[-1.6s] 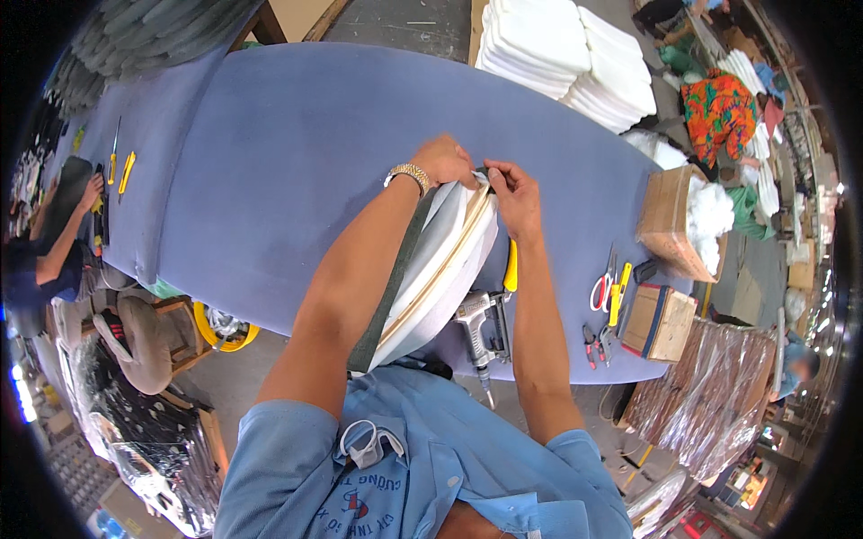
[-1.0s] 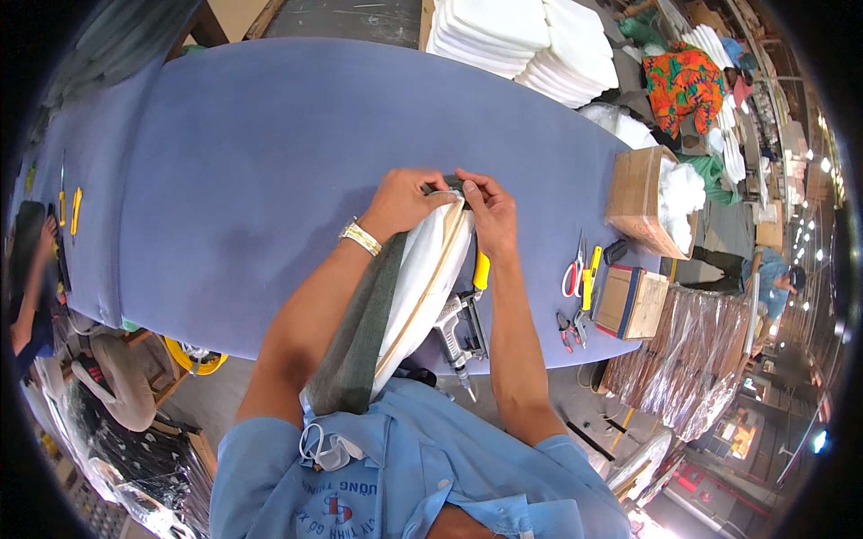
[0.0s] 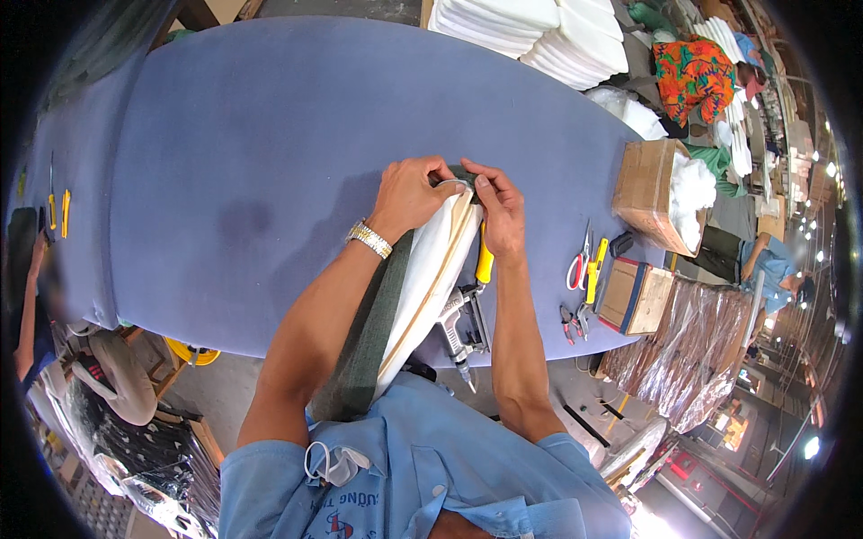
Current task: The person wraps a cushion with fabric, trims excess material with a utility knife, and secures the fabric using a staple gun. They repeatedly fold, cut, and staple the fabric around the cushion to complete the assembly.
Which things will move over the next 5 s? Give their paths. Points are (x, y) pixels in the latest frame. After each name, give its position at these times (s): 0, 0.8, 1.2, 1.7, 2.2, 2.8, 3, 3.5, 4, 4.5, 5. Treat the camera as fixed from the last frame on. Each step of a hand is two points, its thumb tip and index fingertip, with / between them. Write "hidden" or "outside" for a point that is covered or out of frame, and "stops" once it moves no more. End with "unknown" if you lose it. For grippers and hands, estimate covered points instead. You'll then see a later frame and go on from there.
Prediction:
cushion with dark green fabric cover: (409, 292) (340, 343) (356, 392) (260, 354) (276, 411) (281, 322) (312, 286) (316, 261) (315, 255) (310, 276) (318, 254)
left hand: (461, 186)/(447, 182) (300, 236)/(313, 189) (234, 385)/(201, 275) (156, 378)/(133, 325) (211, 418)/(166, 364) (237, 370)/(214, 328) (251, 349)/(234, 306) (250, 347)/(240, 305) (278, 323)/(259, 277) (381, 193)/(375, 128) (261, 335)/(235, 284)
right hand: (479, 177)/(467, 165) (370, 246)/(351, 203) (338, 325)/(280, 299) (337, 392)/(316, 374) (406, 295)/(395, 285) (380, 208)/(382, 207) (395, 259)/(410, 250) (379, 246)/(396, 241) (387, 210)/(383, 221) (391, 226)/(377, 241) (401, 218)/(391, 229)

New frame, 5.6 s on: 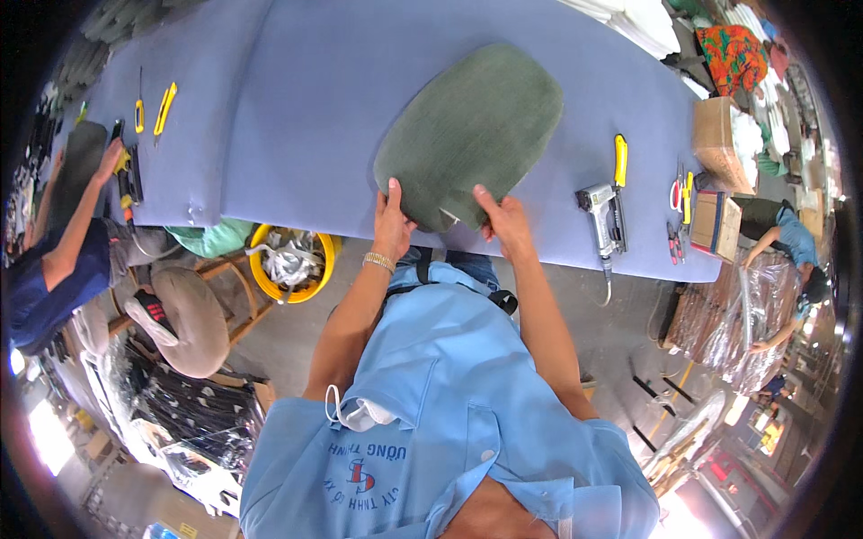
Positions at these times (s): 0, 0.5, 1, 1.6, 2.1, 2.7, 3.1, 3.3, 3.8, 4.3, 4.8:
cushion with dark green fabric cover: (469, 135) (519, 143) (513, 149) (503, 130) (505, 116) (512, 128) (504, 138) (518, 148) (517, 144) (510, 141) (510, 142)
silver pneumatic staple gun: (603, 218) (603, 218) (603, 218) (603, 218) (603, 218) (603, 218) (597, 206) (593, 205) (512, 227) (503, 233) (496, 240)
left hand: (394, 178)/(393, 184) (411, 173)/(435, 175) (458, 215)/(433, 182) (444, 201)/(434, 165) (430, 199)/(421, 166) (422, 200)/(401, 172) (420, 198)/(403, 172) (436, 203)/(416, 173) (458, 208)/(438, 170) (454, 213)/(436, 167) (452, 226)/(440, 166)
right hand: (478, 186)/(478, 206) (478, 177)/(498, 216) (462, 168)/(479, 208) (452, 156)/(468, 196) (444, 173)/(449, 200) (430, 202)/(416, 208) (582, 222)/(604, 202) (589, 221)/(604, 202) (500, 256)/(504, 235) (492, 259)/(497, 233) (483, 263)/(482, 232)

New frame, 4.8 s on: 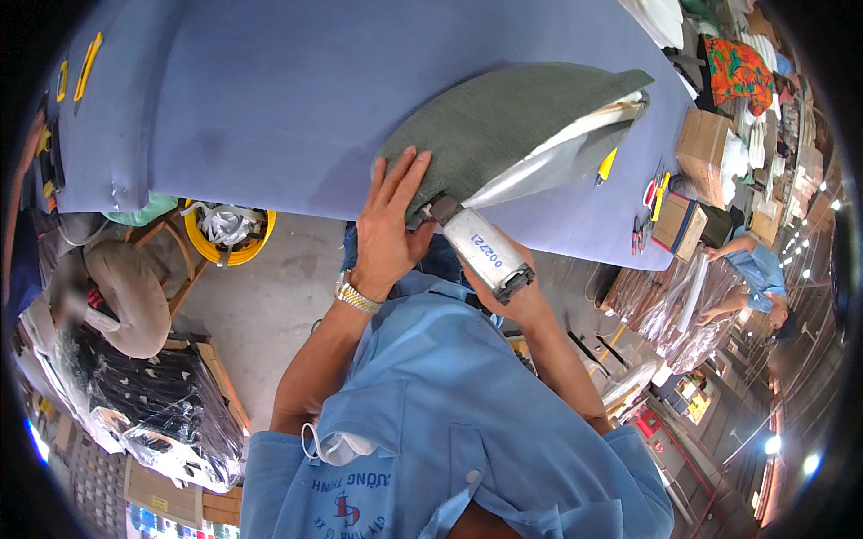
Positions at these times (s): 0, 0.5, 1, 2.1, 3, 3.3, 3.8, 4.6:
cushion with dark green fabric cover: (515, 135) (518, 135) (508, 149) (534, 202) (585, 191) (585, 187) (583, 188) (569, 192)
silver pneumatic staple gun: (481, 249) (582, 234) (614, 211) stops
left hand: (427, 218)/(426, 152) (415, 220)/(425, 170) (397, 246)/(418, 201) (416, 319)/(422, 261) (574, 222)/(588, 164) (574, 218)/(598, 171) (570, 219)/(604, 183) (606, 169)/(589, 133)
right hand: (461, 269)/(464, 233) (570, 244)/(581, 228) (586, 155)/(588, 162) (607, 201)/(602, 206) (602, 209)/(610, 194) (598, 214)/(608, 206) (605, 206)/(602, 220) (589, 165)/(580, 177)

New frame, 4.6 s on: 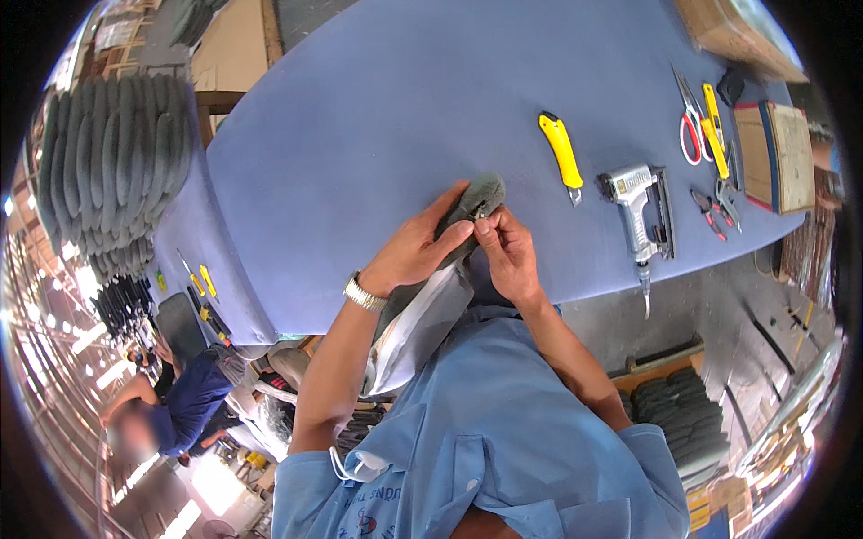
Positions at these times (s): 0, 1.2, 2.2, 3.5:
cushion with dark green fabric cover: (429, 290) (457, 302) (455, 286) (408, 195)
silver pneumatic staple gun: (639, 209) (612, 245) (548, 264) (620, 185)
left hand: (470, 231)/(462, 185) (498, 239)/(484, 187) (489, 251)/(481, 180) (423, 241)/(401, 199)
right hand: (480, 223)/(485, 239) (591, 262)/(601, 244) (531, 290)/(528, 257) (719, 89)/(733, 92)

